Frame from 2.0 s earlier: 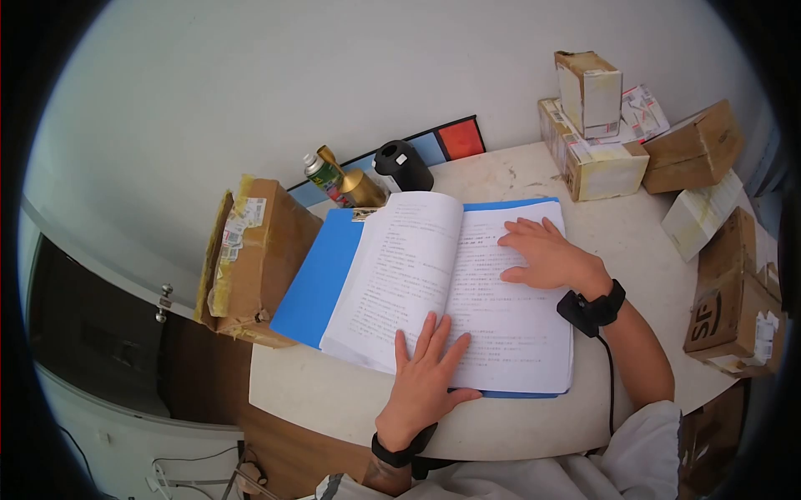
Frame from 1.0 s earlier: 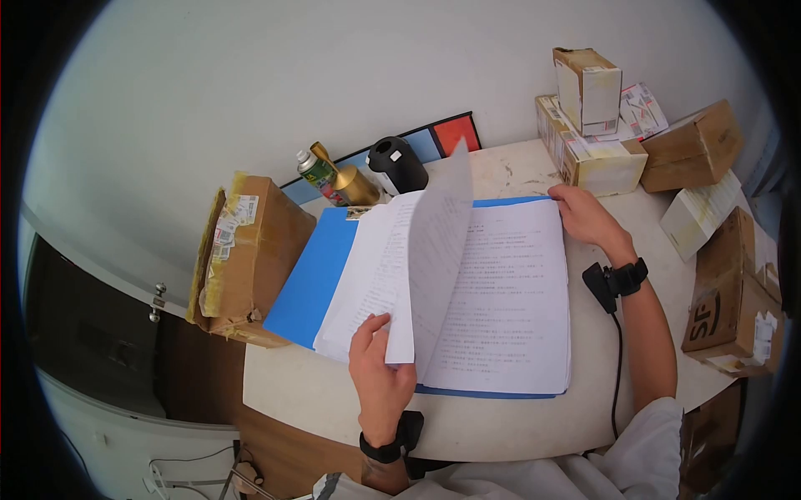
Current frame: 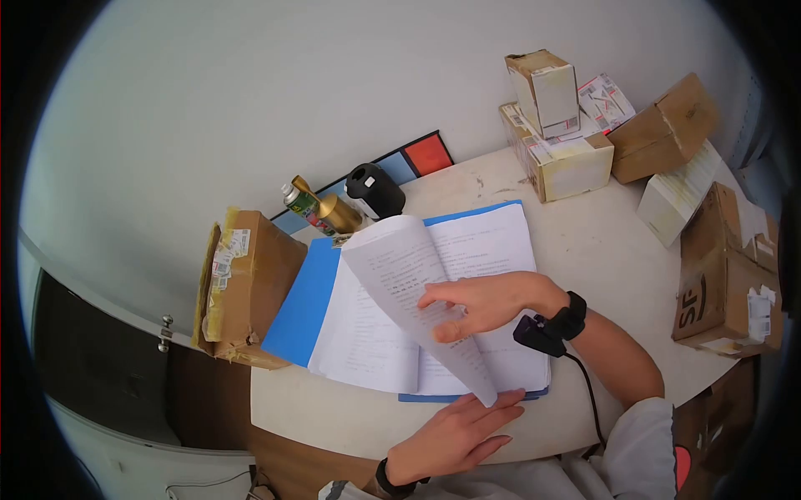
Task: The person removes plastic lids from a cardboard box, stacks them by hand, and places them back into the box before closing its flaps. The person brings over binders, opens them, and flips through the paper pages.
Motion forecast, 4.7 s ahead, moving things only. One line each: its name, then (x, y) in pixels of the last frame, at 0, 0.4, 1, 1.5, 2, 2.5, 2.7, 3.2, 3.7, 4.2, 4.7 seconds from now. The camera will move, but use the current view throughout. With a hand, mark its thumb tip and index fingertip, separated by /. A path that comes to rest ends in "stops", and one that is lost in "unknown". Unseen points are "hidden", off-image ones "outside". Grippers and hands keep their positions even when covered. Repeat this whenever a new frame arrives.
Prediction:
stack of white printed pages: (428, 306) (427, 303) (425, 310) (419, 308) (410, 312) (406, 309) (416, 307) (418, 310) (418, 309) (417, 305) (419, 311)
left hand: (505, 446)/(517, 416) (513, 432)/(525, 389) (452, 399)/(435, 347) (385, 363)/(377, 358) (369, 383)/(345, 359) (480, 424)/(488, 384) (450, 396)/(444, 352) (441, 394)/(444, 356) (443, 381)/(448, 362) (366, 361)/(358, 370) (358, 363)/(347, 373)
right hand: (435, 322)/(432, 302) (420, 344)/(402, 322) (506, 233)/(498, 217) (517, 204)/(511, 198) (504, 230)/(508, 198) (426, 347)/(406, 332) (442, 309)/(442, 295) (507, 210)/(506, 205) (512, 197)/(509, 192) (511, 205)/(513, 190) (509, 263)/(514, 214)

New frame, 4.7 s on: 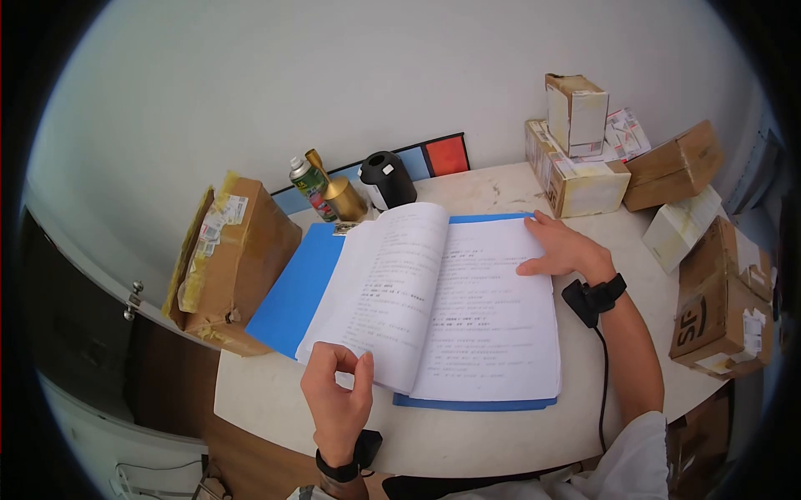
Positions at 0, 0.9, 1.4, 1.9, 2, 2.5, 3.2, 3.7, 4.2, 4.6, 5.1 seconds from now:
left hand: (365, 355)/(351, 365) (482, 416)/(484, 383) (444, 382)/(456, 364) (416, 365)/(404, 374) (386, 358)/(376, 372) (383, 373)/(371, 381) (456, 400)/(455, 350) (462, 387)/(463, 366) (382, 398)/(373, 407) (460, 399)/(458, 363) (471, 401)/(468, 381)
right hand: (525, 269)/(532, 223) (459, 385)/(428, 345) (521, 240)/(521, 223) (537, 210)/(534, 203) (528, 224)/(529, 208) (523, 265)/(527, 229) (527, 238)/(528, 219) (536, 216)/(533, 208) (533, 233)/(545, 234) (531, 231)/(546, 219) (538, 237)/(550, 243)

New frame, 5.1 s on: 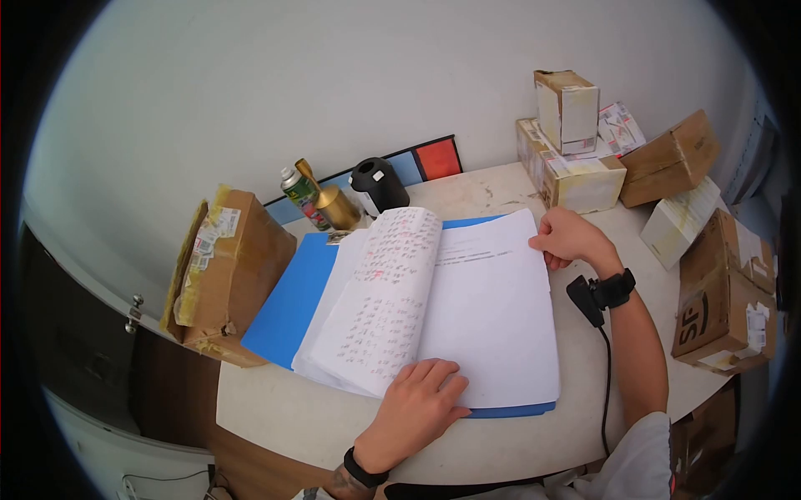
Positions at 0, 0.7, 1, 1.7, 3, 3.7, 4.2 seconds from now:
left hand: (466, 410)/(462, 389) (463, 403)/(459, 379) (461, 402)/(456, 387) (466, 406)/(462, 387) (513, 483)/(532, 453) (455, 409)/(446, 372) (435, 378)/(430, 376)
right hand: (531, 240)/(545, 244) (550, 229)/(548, 243) (548, 228)/(546, 241) (547, 228)/(545, 239) (448, 328)/(422, 300) (520, 227)/(520, 219) (540, 217)/(542, 223)

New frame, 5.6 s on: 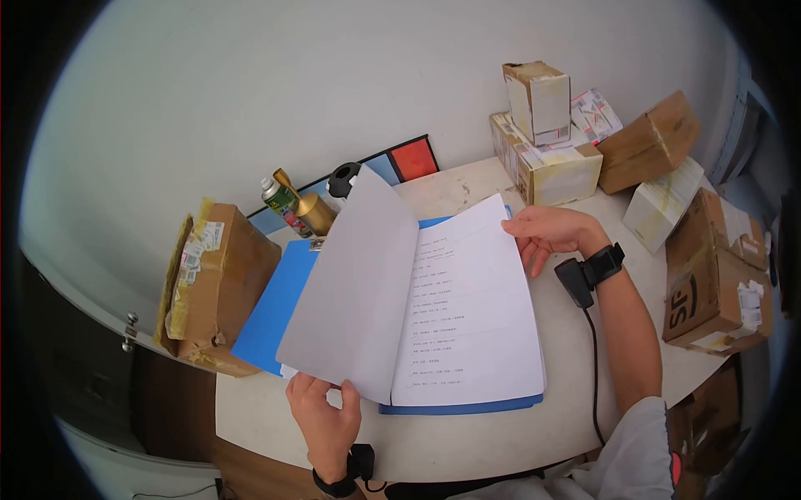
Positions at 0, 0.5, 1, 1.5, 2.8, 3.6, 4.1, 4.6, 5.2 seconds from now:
stack of white printed pages: (413, 300) (408, 308) (415, 309) (415, 309) (414, 310) (408, 314) stops
left hand: (353, 386)/(348, 390) (459, 460)/(462, 446) (450, 407)/(434, 358) (391, 369)/(389, 361) (435, 386)/(431, 376) (446, 405)/(445, 369) (443, 405)/(442, 373) (435, 390)/(429, 391) (440, 383)/(433, 380)
right hand: (501, 222)/(502, 252) (485, 266)/(484, 275) (474, 212)/(441, 211) (512, 201)/(520, 195) (510, 203)/(521, 201) (514, 222)/(517, 237) (514, 213)/(516, 234) stops

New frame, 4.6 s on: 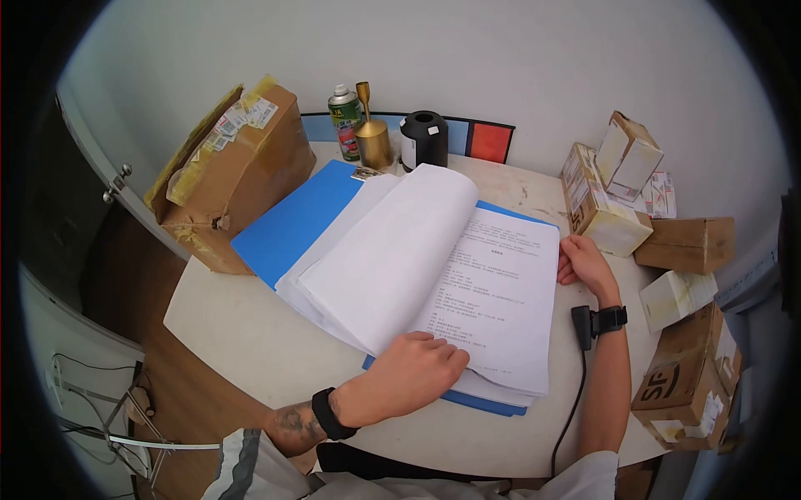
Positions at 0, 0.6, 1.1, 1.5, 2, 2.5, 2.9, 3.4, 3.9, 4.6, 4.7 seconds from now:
left hand: (444, 367)/(440, 366) (451, 362)/(447, 357) (424, 349)/(458, 306) (437, 373)/(466, 355) (441, 371)/(458, 357) (442, 370)/(459, 356) (443, 364)/(463, 348) (388, 341)/(393, 321) (452, 396)/(467, 360) (307, 293)/(280, 251) (369, 315)/(363, 275)
right hand: (565, 238)/(558, 255) (560, 238)/(557, 254) (553, 268)/(556, 281) (557, 307)/(539, 302) (526, 362)/(519, 344) (526, 369)/(546, 313) (523, 363)/(552, 306) (532, 360)/(546, 324) (517, 376)/(510, 371) (526, 369)/(515, 365) (525, 372)/(515, 368)

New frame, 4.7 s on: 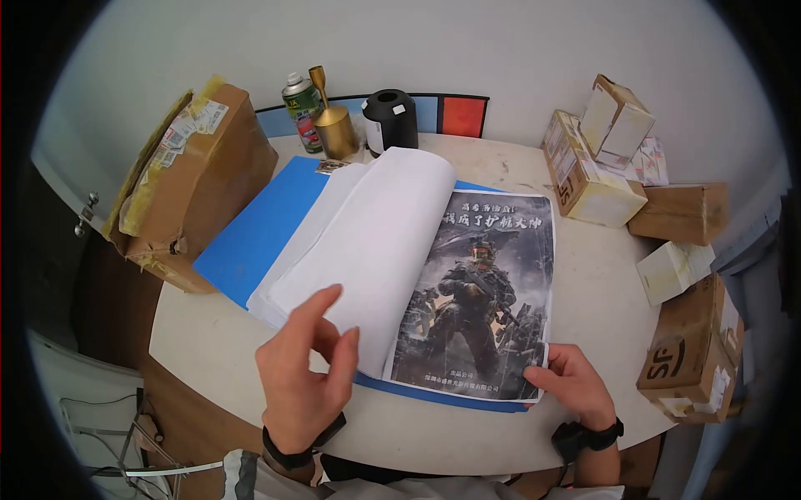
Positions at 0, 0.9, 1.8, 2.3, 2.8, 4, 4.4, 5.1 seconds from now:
stack of white printed pages: (413, 275) (408, 278) (437, 275) (450, 274) (431, 278) (433, 277) (447, 277) (437, 277)
left hand: (343, 335)/(329, 293) (475, 405)/(503, 346) (419, 379)/(431, 334) (293, 321)/(251, 277) (444, 400)/(472, 357) (463, 397)/(477, 345) (400, 350)/(407, 298) (468, 398)/(477, 362)
right hand: (526, 370)/(515, 365) (525, 366)/(515, 368) (544, 360)/(571, 293) (557, 343)/(564, 317) (548, 343)/(548, 327) (524, 364)/(518, 335) (531, 358)/(520, 334) (520, 371)/(516, 331)

